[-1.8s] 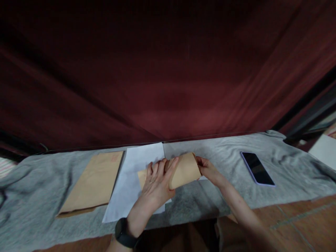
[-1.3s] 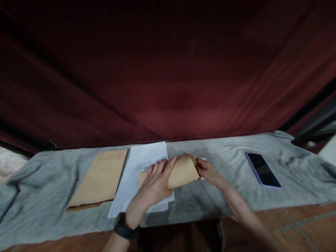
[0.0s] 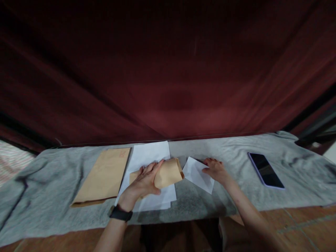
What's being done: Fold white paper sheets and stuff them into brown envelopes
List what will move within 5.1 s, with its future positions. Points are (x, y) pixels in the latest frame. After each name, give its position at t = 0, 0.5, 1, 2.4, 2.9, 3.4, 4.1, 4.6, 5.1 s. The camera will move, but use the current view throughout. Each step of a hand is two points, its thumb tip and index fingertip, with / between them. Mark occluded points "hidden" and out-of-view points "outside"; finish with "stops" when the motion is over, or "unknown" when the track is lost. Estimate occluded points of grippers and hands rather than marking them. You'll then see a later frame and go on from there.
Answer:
brown envelope: (158, 176) (161, 171) (165, 171) (168, 170) (170, 172) (174, 166) (179, 157) (185, 154) (193, 166)
small folded white paper: (199, 174) (204, 150) (200, 154) (192, 159) hidden hidden hidden hidden hidden
left hand: (157, 192)/(161, 161) (161, 185)/(165, 157) (165, 184)/(170, 157) (166, 183)/(173, 156) (169, 184)/(176, 158) (170, 180)/(175, 156) (186, 169)/(184, 168) (188, 166)/(185, 161) (187, 175)/(184, 162)
right hand: (204, 170)/(203, 165) (204, 158)/(205, 156) (196, 163)/(197, 160) (193, 163)/(192, 163) (190, 168)/(187, 171) (190, 165)/(189, 170) (198, 161)/(194, 163) (208, 161)/(206, 165) (207, 175)/(205, 171)

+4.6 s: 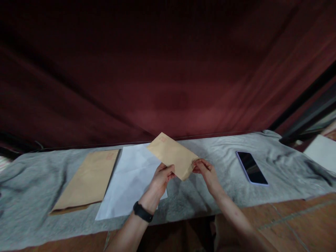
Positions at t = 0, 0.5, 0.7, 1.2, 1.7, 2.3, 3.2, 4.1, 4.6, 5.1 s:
brown envelope: (173, 155) (183, 167) (182, 168) (182, 168) (182, 168) (182, 168) (182, 169) (191, 155) (178, 165) (199, 154)
left hand: (176, 167)/(174, 162) (177, 176)/(174, 163) (175, 178)/(176, 164) (185, 167)/(186, 157) (186, 164)/(187, 156) (176, 189)/(184, 182) (172, 190)/(175, 176) (178, 167)/(169, 160) (174, 168)/(172, 164) (191, 180)/(187, 174)
right hand: (195, 161)/(194, 165) (196, 175)/(194, 172) (197, 171)/(192, 165) (188, 174)/(184, 164) (194, 196)/(185, 177) (194, 183)/(189, 182) (190, 194)/(191, 177) (200, 170)/(194, 164) (193, 179)/(190, 178) (207, 174)/(211, 178)

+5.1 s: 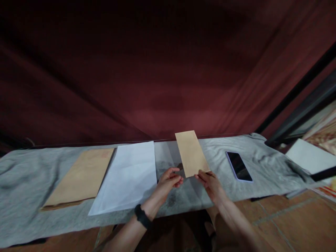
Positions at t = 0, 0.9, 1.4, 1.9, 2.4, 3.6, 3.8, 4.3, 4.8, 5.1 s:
brown envelope: (192, 153) (201, 160) stops
white paper sheet: (130, 176) (130, 176) (130, 176) (130, 176) (130, 176) (127, 179) (123, 181) (112, 179) (130, 164) (151, 162)
left hand: (183, 176)/(180, 171) (164, 169)/(163, 166) (192, 185)/(193, 180) (202, 195)/(203, 180) (130, 172)/(118, 164) (107, 174)/(108, 175) (98, 174)/(101, 176) (86, 164)/(89, 168) (108, 153)/(106, 157) (132, 155)/(128, 158)
right hand: (199, 171)/(202, 175) (215, 175)/(220, 168) (217, 173)/(216, 170) (212, 169)/(213, 165) (177, 176)/(173, 172) (155, 182)/(156, 188) (156, 184)/(153, 187) (158, 184)/(153, 186) (168, 161)/(163, 160) (181, 151)/(175, 150)

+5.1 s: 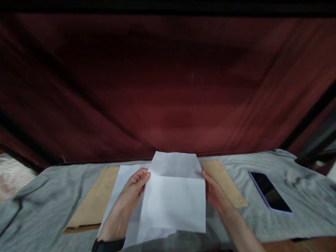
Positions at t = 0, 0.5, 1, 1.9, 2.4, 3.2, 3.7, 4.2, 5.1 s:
white paper sheet: (175, 185) (201, 180) (190, 195) (191, 199) (193, 200) (194, 201) (193, 196) (206, 195) (206, 191)
stack of white paper: (129, 200) (129, 200) (129, 200) (129, 200) (129, 200) (129, 200) (129, 200) (137, 202) (127, 204)
left hand: (153, 175)/(149, 178) (174, 181)/(178, 179) (164, 202)/(178, 191) outside/(203, 218) (170, 226)/(177, 213) (169, 212)/(181, 211) (172, 203)/(189, 195) (168, 187)/(171, 174) (158, 194)/(165, 186)
right hand: (201, 172)/(194, 169) (215, 176)/(215, 176) (221, 216)/(199, 198) (218, 226)/(205, 214) (218, 214)/(216, 211) (220, 203)/(209, 193) (210, 195)/(209, 191) (220, 189)/(217, 184) (219, 186)/(216, 181)

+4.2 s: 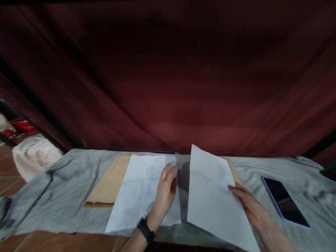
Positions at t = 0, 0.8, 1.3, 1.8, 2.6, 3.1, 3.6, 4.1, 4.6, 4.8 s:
white paper sheet: (213, 193) (213, 190) (195, 194) (194, 196) (194, 197) (195, 194) (195, 183) stops
stack of white paper: (145, 190) (135, 190) stops
left hand: (175, 180)/(178, 169) (165, 185)/(171, 179) (163, 183)/(168, 179) unknown
right hand: (228, 190)/(225, 184) (227, 187)/(224, 181) (212, 190)/(211, 186) (210, 190)/(211, 179) (225, 246)/(207, 218) (220, 210)/(219, 217) (215, 183)/(218, 191) (211, 182)/(210, 185) (213, 185)/(212, 174) (213, 188)/(206, 175)

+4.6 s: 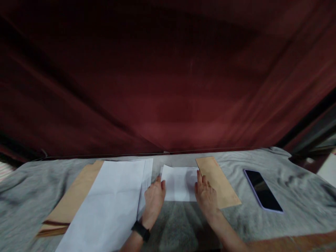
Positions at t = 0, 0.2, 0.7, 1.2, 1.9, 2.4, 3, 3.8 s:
left hand: (161, 182)/(159, 180) (161, 181)/(159, 179) (162, 181)/(159, 179) (173, 184)/(174, 173) (176, 189)/(179, 175) (168, 183)/(164, 173) (176, 185)/(180, 173) (164, 185)/(161, 173)
right hand: (200, 185)/(199, 173) (200, 187)/(193, 175) (185, 186)/(187, 176) (184, 189)/(187, 177) (176, 183)/(175, 173) (187, 184)/(192, 173) (179, 178)/(180, 170) (186, 181)/(192, 170)

